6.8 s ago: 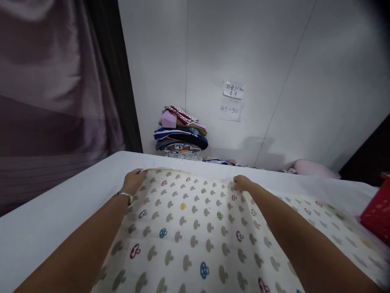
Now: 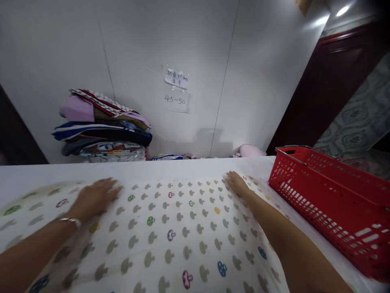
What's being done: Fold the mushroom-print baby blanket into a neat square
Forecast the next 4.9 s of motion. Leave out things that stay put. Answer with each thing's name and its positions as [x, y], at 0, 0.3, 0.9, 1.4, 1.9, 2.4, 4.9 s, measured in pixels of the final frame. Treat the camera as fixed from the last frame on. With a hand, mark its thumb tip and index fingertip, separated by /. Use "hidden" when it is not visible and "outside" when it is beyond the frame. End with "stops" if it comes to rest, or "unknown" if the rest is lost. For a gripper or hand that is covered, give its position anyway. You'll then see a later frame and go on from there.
mushroom-print baby blanket: [165, 243] [164, 243] [165, 243] [167, 233] [167, 233] [167, 233] hidden
left hand: [117, 188]/[116, 183] [170, 193]/[170, 186] [170, 193]/[171, 186] [170, 193]/[170, 184] stops
right hand: [227, 180]/[227, 175] [210, 179]/[207, 182] [210, 176]/[207, 177] [199, 184]/[199, 179] [240, 179]/[242, 176] [243, 181]/[243, 177] outside

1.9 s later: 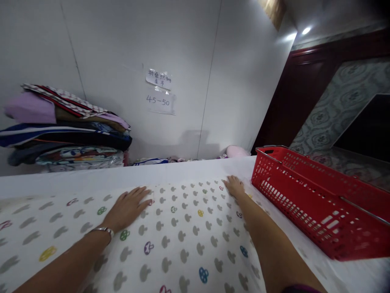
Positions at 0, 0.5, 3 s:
right hand: [225, 181]/[227, 178] [227, 183]/[228, 178] outside

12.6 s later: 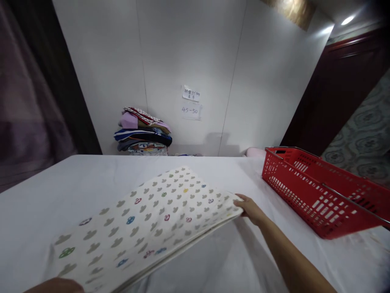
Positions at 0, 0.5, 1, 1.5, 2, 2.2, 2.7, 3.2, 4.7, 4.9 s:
mushroom-print baby blanket: [155, 218] [161, 238] [188, 119] [190, 182] [189, 199] [189, 200] [196, 202] [183, 205] stops
right hand: [233, 203]/[232, 195] [267, 195]/[260, 187] [263, 107]/[268, 98] [244, 212]/[244, 206] [247, 230]/[246, 225] [235, 235]/[232, 227] [124, 251]/[124, 235] [119, 245]/[113, 252] [123, 249]/[117, 253] [122, 250]/[116, 254]

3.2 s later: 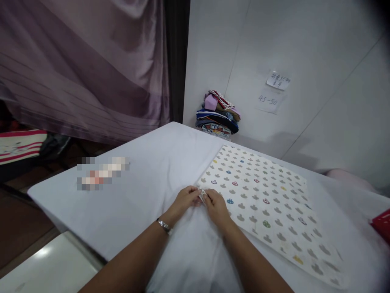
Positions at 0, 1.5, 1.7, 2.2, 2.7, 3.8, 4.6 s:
left hand: [203, 190]/[201, 192] [197, 193]/[195, 190] [200, 193]/[196, 190] [195, 196]/[193, 191] [194, 196]/[193, 196] [203, 199]/[203, 203] [229, 215]/[226, 219]
right hand: [204, 195]/[199, 197] [204, 199]/[199, 199] [203, 199]/[198, 200] [223, 215]/[214, 205] [245, 227]/[237, 219] [240, 218]/[233, 215] [240, 218]/[233, 214]

